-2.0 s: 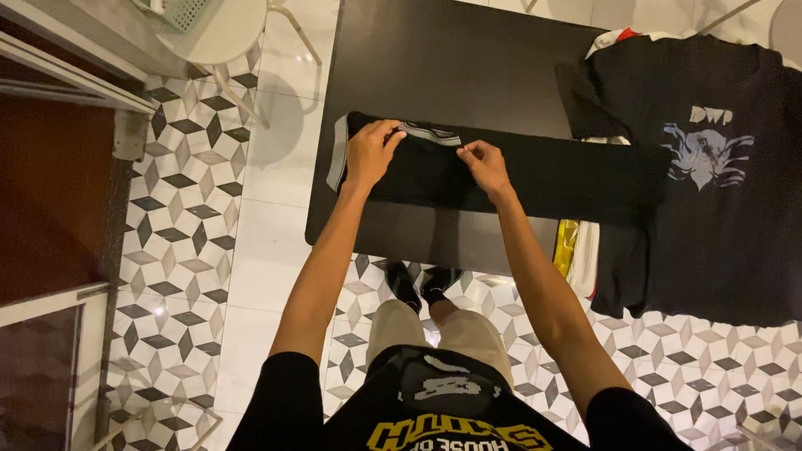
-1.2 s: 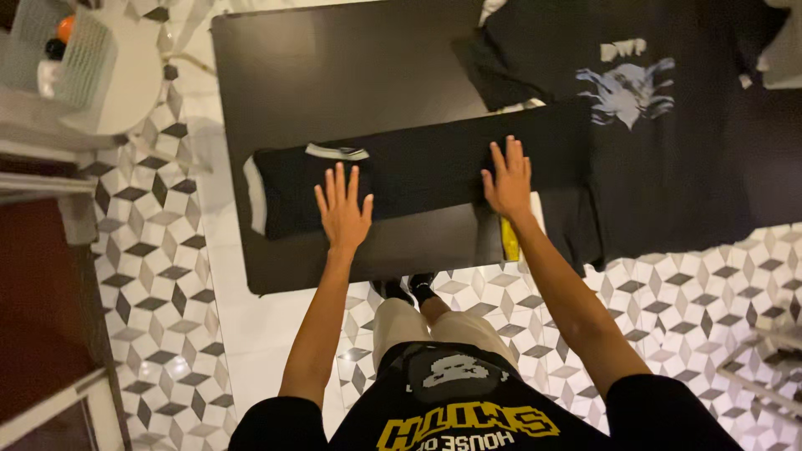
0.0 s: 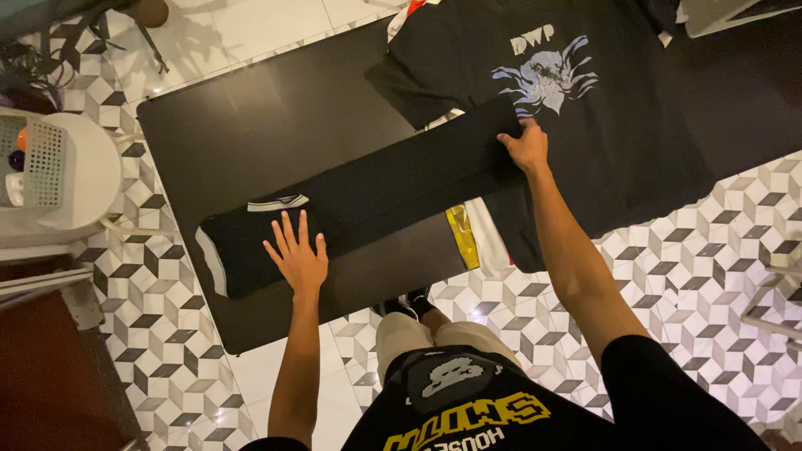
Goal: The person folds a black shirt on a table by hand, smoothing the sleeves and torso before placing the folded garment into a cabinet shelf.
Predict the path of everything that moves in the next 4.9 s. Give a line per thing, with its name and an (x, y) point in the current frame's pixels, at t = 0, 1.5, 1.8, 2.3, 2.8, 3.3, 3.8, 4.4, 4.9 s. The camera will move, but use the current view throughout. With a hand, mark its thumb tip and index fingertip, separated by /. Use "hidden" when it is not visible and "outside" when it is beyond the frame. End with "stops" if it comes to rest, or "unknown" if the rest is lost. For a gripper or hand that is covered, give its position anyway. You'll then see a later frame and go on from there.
black polo shirt with grey collar: (373, 195) (325, 222) (308, 217) (315, 205) (314, 205) (317, 213) (314, 219) (298, 232) (286, 240)
left hand: (320, 236)/(302, 213) (326, 225)/(312, 207) (305, 255)/(295, 227) (289, 251)/(285, 245) (278, 257)/(286, 253) (268, 268)/(269, 264) (355, 224)/(334, 197) (263, 214)/(239, 193) (312, 229)/(287, 205)
right hand: (499, 136)/(517, 126) (318, 190)/(305, 146) (271, 219)/(269, 173) (260, 223)/(257, 178) (258, 223)/(242, 192) (354, 168)/(350, 153) (359, 171)/(362, 164) (360, 201)/(364, 193) (349, 250)/(353, 235)

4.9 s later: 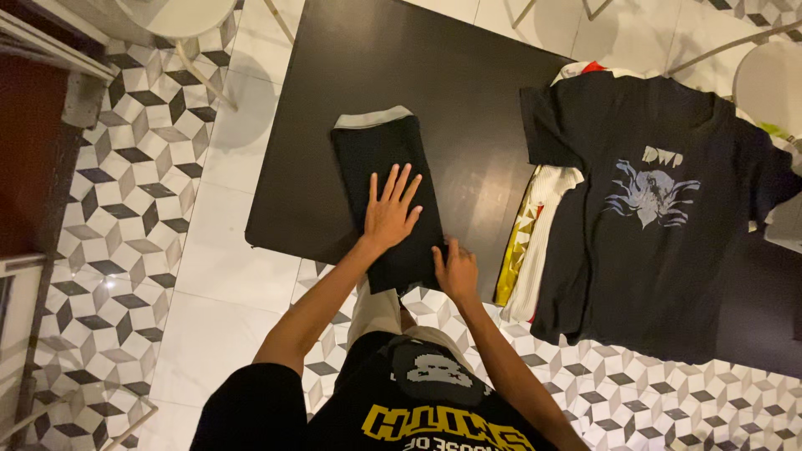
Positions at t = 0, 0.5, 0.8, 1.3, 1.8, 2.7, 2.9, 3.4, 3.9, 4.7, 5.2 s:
black polo shirt with grey collar: (390, 200) (393, 202) (396, 199) (393, 182) (394, 181) (389, 172) (388, 171) (384, 142) stops
left hand: (420, 208)/(419, 174) (415, 217)/(414, 183) (393, 213)/(396, 176) (367, 159)/(361, 119) (355, 220)/(372, 184) (350, 222)/(374, 183) (347, 206)/(376, 178) (356, 169)/(349, 166) (349, 161)/(349, 166) (353, 123)/(343, 130) (349, 127)/(332, 120)
right hand: (434, 247)/(445, 237) (417, 258)/(422, 219) (410, 228)/(408, 187) (408, 210)/(408, 164) (445, 211)/(422, 175) (435, 220)/(403, 180) (425, 218)/(402, 177) (424, 147)/(426, 151) (428, 138)/(432, 145) (426, 116)/(434, 128) (420, 130)/(437, 114)

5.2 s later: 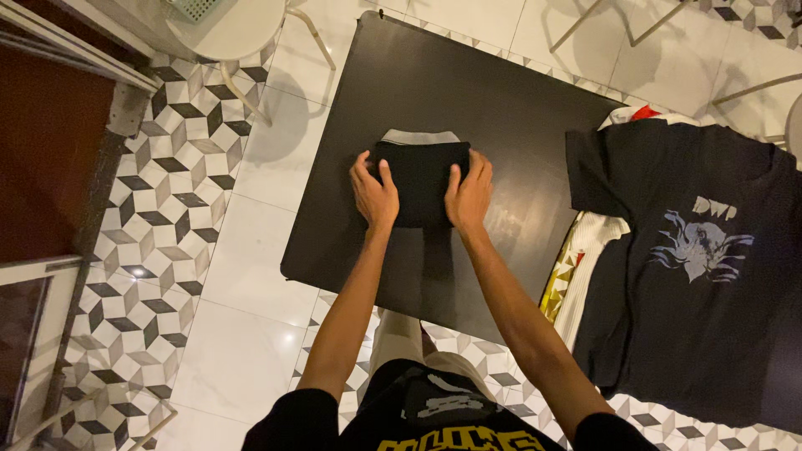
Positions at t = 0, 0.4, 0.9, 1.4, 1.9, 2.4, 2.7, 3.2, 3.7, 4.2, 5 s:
black polo shirt with grey collar: (421, 179) (422, 177) (421, 182) (424, 183) (436, 218) (449, 261) (483, 250) (518, 289) (487, 304) (437, 352) (523, 390)
left hand: (383, 161)/(366, 152) (437, 192)/(422, 157) (438, 189)/(429, 155) (444, 191)/(427, 154) (451, 230)/(440, 194) (463, 273)/(450, 243) (462, 262)/(457, 228) (412, 245)/(462, 223) (414, 273)/(452, 259) (379, 320)/(404, 310) (489, 392)/(492, 354)
right hand: (455, 166)/(473, 150) (409, 192)/(408, 164) (445, 170)/(462, 142) (446, 193)/(470, 186) (454, 236)/(454, 224) (473, 281)/(480, 252) (480, 290)/(500, 249) (490, 377)/(485, 355) (538, 338)/(521, 314) (473, 383)/(470, 354) (563, 416)/(557, 376)

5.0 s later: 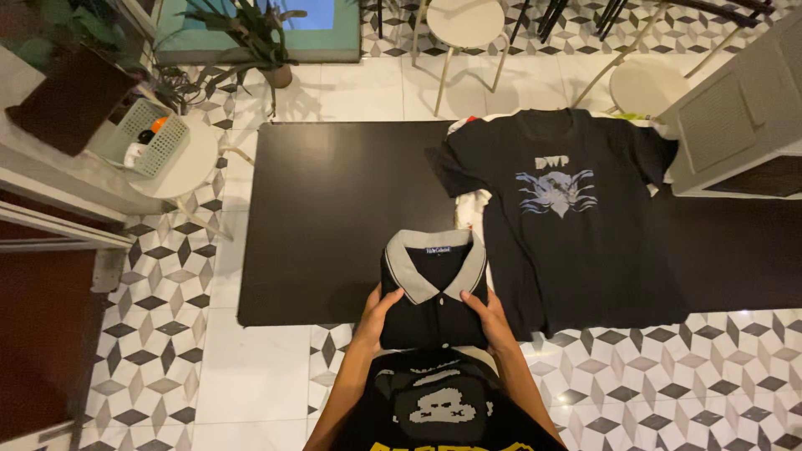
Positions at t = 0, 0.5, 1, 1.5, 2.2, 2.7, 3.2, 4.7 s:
black polo shirt with grey collar: (434, 291) (476, 264) (477, 265) (482, 275) (551, 267) (592, 260) (591, 261) (703, 268)
left hand: (399, 291)/(404, 275) (441, 269)/(442, 256) (442, 270)/(441, 257) (446, 278)/(446, 264) (517, 269)/(505, 256) (559, 265)/(547, 251) (562, 265)/(547, 250) (683, 274)/(660, 259)
right hand: (466, 295)/(463, 279) (510, 266)/(502, 253) (511, 266)/(503, 257) (516, 281)/(507, 267) (591, 270)/(576, 256) (633, 260)/(613, 244) (630, 263)/(609, 249) (747, 273)/(715, 257)

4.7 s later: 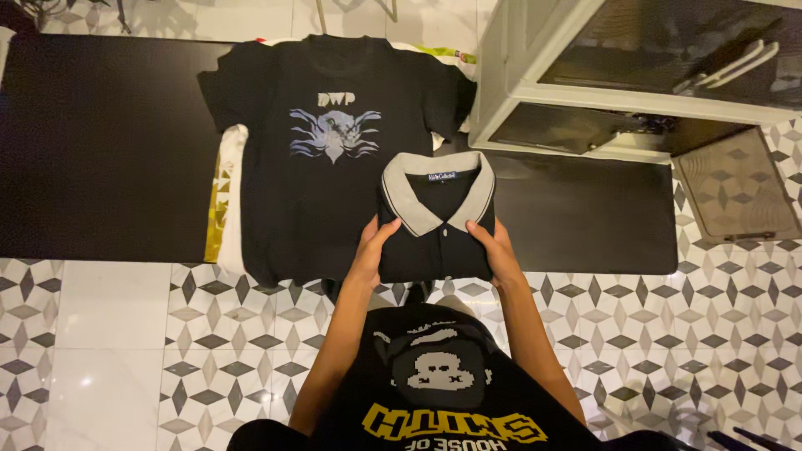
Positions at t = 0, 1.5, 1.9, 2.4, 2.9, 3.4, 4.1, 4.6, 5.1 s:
black polo shirt with grey collar: (436, 218) (495, 245) (561, 244) (576, 250) (591, 254) (609, 260) (582, 222) (584, 214) (599, 223)
smoky translucent cabinet door: (554, 129) (554, 129) (554, 129) (554, 129) (554, 129) (554, 129) (554, 129) (543, 126) (555, 148)
left hand: (395, 222)/(401, 206) (462, 243)/(459, 227) (530, 248)/(524, 230) (545, 251)/(541, 233) (562, 252)/(556, 236) (580, 261)/(573, 242) (527, 200)/(529, 195) (585, 156)/(574, 143) (576, 178)/(566, 176)
right hand: (472, 225)/(468, 208) (534, 255)/(525, 235) (600, 254)/(581, 239) (613, 260)/(592, 239) (621, 262)/(604, 246) (643, 267)/(625, 247) (613, 234)/(605, 215) (607, 226)/(603, 227) (622, 236)/(619, 222)

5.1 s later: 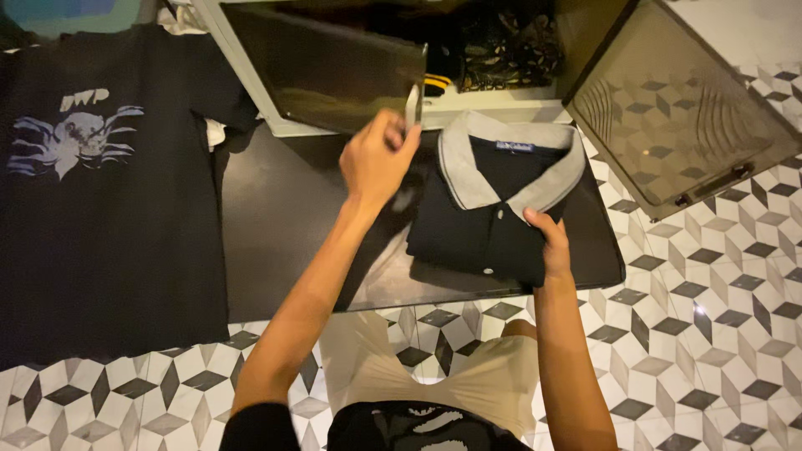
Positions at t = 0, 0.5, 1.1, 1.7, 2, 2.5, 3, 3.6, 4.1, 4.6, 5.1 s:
black polo shirt with grey collar: (495, 200) (504, 165) (417, 91) (416, 6) outside outside outside outside outside outside outside
smoky translucent cabinet door: (332, 69) (236, 53) stops
left hand: (417, 128)/(401, 127) (352, 268)/(347, 247) (362, 81)/(362, 77) outside outside outside outside outside outside (417, 22)/outside (453, 77)/(422, 3)
right hand: (532, 213)/(527, 195) (538, 182)/(520, 176) (496, 98)/(468, 92) outside outside (436, 0)/outside (431, 6)/outside outside outside (437, 21)/outside (512, 62)/(526, 12)

